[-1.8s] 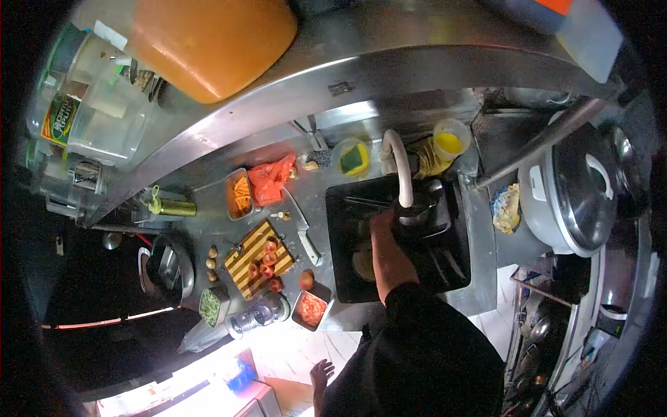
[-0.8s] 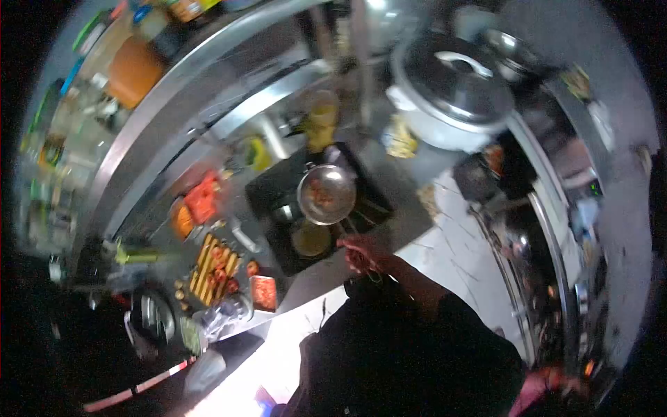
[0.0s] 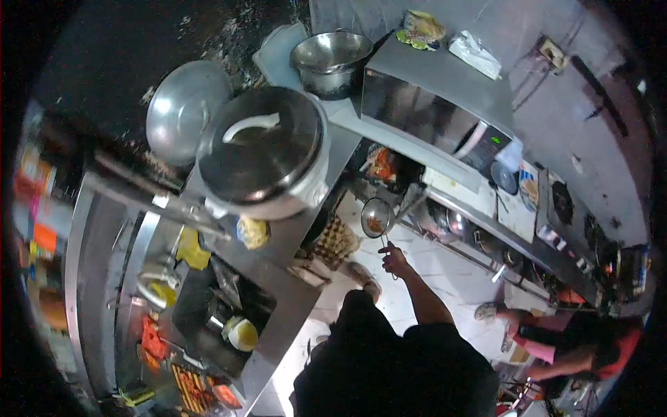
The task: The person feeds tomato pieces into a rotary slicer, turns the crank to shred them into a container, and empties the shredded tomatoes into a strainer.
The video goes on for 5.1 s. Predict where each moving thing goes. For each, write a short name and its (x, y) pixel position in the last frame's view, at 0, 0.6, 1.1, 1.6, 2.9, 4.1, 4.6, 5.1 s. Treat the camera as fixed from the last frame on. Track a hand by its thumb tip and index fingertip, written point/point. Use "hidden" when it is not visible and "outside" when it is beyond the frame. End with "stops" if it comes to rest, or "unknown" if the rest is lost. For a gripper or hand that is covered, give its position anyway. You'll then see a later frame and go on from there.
metal mesh strainer: (376, 218) (388, 170) (388, 177) (433, 238) (182, 369) (171, 361) (198, 391) (197, 396)
steel container of shredded tomato: (226, 395) (226, 395) (226, 395) (226, 395) (226, 395) (209, 399) stops
left hand: (299, 351)/(300, 350) (317, 329)/(317, 332) (332, 362)/(333, 363) (347, 386)/(340, 382) (233, 411)/(244, 406) (220, 414)/(229, 409) outside/(234, 412) outside/(233, 409)
right hand: (388, 242)/(379, 251) (383, 190)/(383, 194) (374, 201)/(378, 199) (392, 253)/(398, 256) (204, 389)/(212, 388) (193, 379)/(196, 375) (227, 409)/(229, 404) (225, 415)/(228, 413)

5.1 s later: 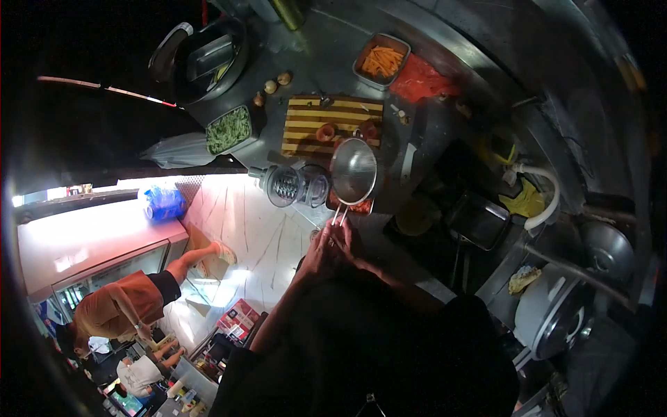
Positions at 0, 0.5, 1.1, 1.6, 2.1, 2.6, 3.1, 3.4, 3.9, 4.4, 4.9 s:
metal mesh strainer: (353, 171) (384, 192) (356, 187) (373, 162) (408, 131) stops
hand-crank rotary slicer: (292, 186) (292, 186) (292, 186) (292, 186) (292, 186) (292, 186) (292, 185) (305, 187) (280, 178) (299, 189) (294, 182)
tomato half: hidden hidden hidden hidden (461, 195) (445, 203) (292, 189) (294, 196) (289, 196) hidden hidden
left hand: (328, 234)/(335, 227) (343, 244)/(332, 249) (333, 246)/(319, 252) (344, 230)/(330, 236) (396, 200)/(394, 188) (346, 241)/(346, 230) (250, 181)/(248, 170) (262, 177)/(263, 173) (250, 129)/(246, 130) (262, 173)/(258, 172) (231, 188)/(230, 207)
right hand: (332, 230)/(333, 230) (386, 210)/(389, 200) (388, 183)/(391, 169) (398, 181)/(403, 170) (470, 203)/(465, 193) (445, 214)/(450, 200) (263, 195)/(259, 177) (269, 192)/(267, 186) (268, 192)/(269, 191) (267, 194)/(270, 191) (268, 198)/(271, 197)

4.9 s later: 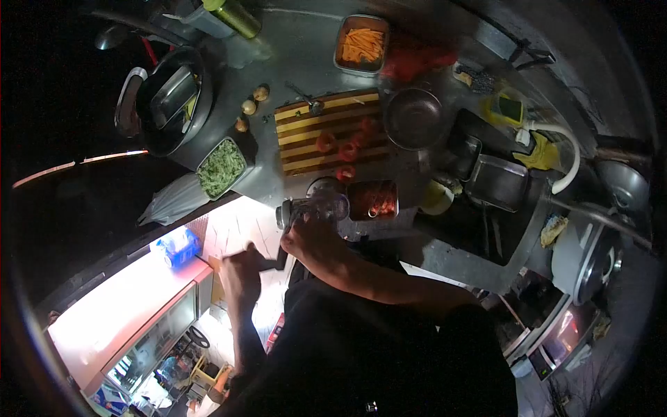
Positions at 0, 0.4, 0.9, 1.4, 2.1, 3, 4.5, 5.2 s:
metal mesh strainer: (414, 119) (414, 119) (414, 119) (402, 100) stops
hand-crank rotary slicer: (313, 211) (313, 209) (308, 216) (312, 216) (309, 218) (322, 212) (351, 230) (315, 231)
tomato half: hidden hidden (313, 226) (313, 226) (306, 229) hidden hidden (413, 124)
left hand: (250, 244)/(255, 261) (263, 170)/(260, 178) (241, 212)/(247, 231) (266, 241)/(269, 256) (266, 168)/(261, 169) (268, 194)/(269, 207) (235, 205)/(246, 223) (246, 238)/(252, 252)
right hand: (293, 243)/(297, 241) (289, 244)/(297, 246) (395, 174)/(399, 174) (419, 154)/(427, 143) (307, 223)/(297, 203) (343, 174)/(348, 170) (302, 233)/(306, 237) (410, 147)/(420, 133)

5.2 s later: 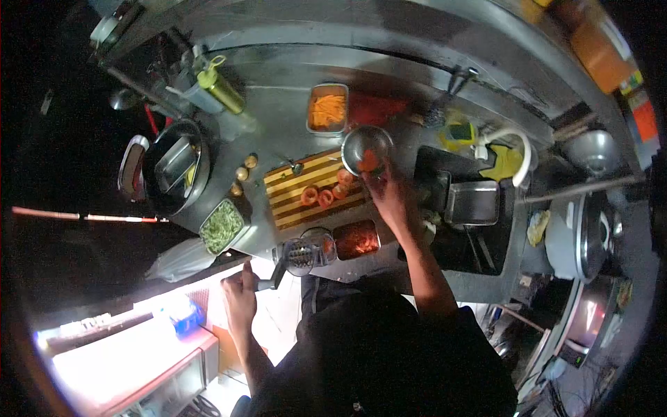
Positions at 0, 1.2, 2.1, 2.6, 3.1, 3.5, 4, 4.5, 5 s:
hand-crank rotary slicer: (303, 253) (291, 256) (311, 250) (282, 257) (290, 257) (296, 254) (298, 253) (304, 254) (293, 253)
tomato half: hidden (293, 251) (296, 263) (298, 263) (301, 262) (298, 264) (302, 265) (299, 260) (297, 254)
left hand: (248, 265)/(254, 282) (261, 286)/(264, 303) (269, 226)/(268, 227) (256, 289)/(261, 300) (243, 200)/(243, 213) (265, 287)/(269, 299) (250, 207)/(248, 214) (266, 281)/(271, 296) (243, 203)/(244, 218)
right hand: (369, 178)/(376, 166) (287, 262)/(281, 249) (289, 265)/(292, 262) (293, 266)/(290, 258) (296, 261)/(281, 234) (293, 261)/(282, 240) (294, 264)/(280, 244) (313, 235)/(314, 231) (298, 256)/(299, 250)

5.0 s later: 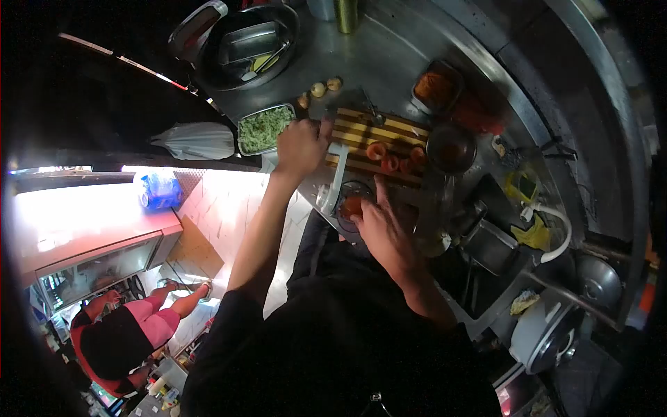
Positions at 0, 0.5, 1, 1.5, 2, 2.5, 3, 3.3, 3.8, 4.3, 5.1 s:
hand-crank rotary slicer: (348, 202) (355, 204) (352, 204) (350, 206) (349, 207) (343, 203) (337, 201) (334, 200) (339, 201) stops
tomato half: (352, 206) (421, 184) hidden hidden hidden hidden hidden hidden hidden hidden hidden
tomato half: (376, 151) (376, 151) (373, 141) (487, 210) (473, 215) (347, 214) (345, 217) (346, 215) (345, 217) stops
left hand: (329, 123)/(315, 137) (311, 162)/(303, 190) (291, 213)/(288, 232) (293, 213)/(285, 230) (294, 209)/(288, 225) (301, 189)/(297, 203) (327, 121)/(319, 134) (290, 205)/(290, 228) (327, 123)/(317, 136) (288, 197)/(291, 222) (324, 120)/(319, 141)
right hand: (361, 212)/(366, 206) (424, 188)/(422, 181) (373, 163)/(367, 141) (479, 211)/(489, 198) (469, 217)/(479, 210) (350, 227)/(344, 214) (352, 217)/(355, 216) (349, 217)/(351, 215) (347, 210)/(341, 169) (353, 206)/(360, 181) (350, 215)/(351, 189)

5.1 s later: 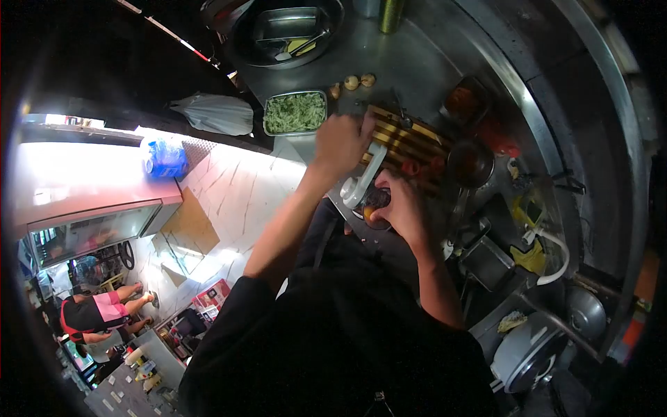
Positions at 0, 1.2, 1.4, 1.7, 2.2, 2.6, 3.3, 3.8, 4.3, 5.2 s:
tomato half: (373, 216) (395, 197) (384, 200) (375, 202) hidden hidden hidden hidden hidden hidden
tomato half: (410, 168) (410, 168) (410, 168) (410, 168) (410, 168) (413, 162) (489, 245) (376, 213) (373, 216) (371, 211)
left hand: (368, 115)/(357, 134) (313, 198)/(311, 221) (314, 191)/(308, 206) (320, 178)/(314, 192) (324, 172)/(318, 185) (329, 167)/(323, 179) (341, 146)/(333, 157) (363, 120)/(348, 132) (345, 171)/(332, 191) (314, 202)/(303, 223)
right hand: (375, 212)/(381, 186) (415, 201)/(419, 197) (385, 211)/(393, 200) (378, 207)/(385, 199) (467, 164)/(475, 153) (412, 168)/(413, 161) (492, 252)/(489, 243) (383, 216)/(384, 211) (381, 211)/(384, 211) (372, 210)/(374, 208)

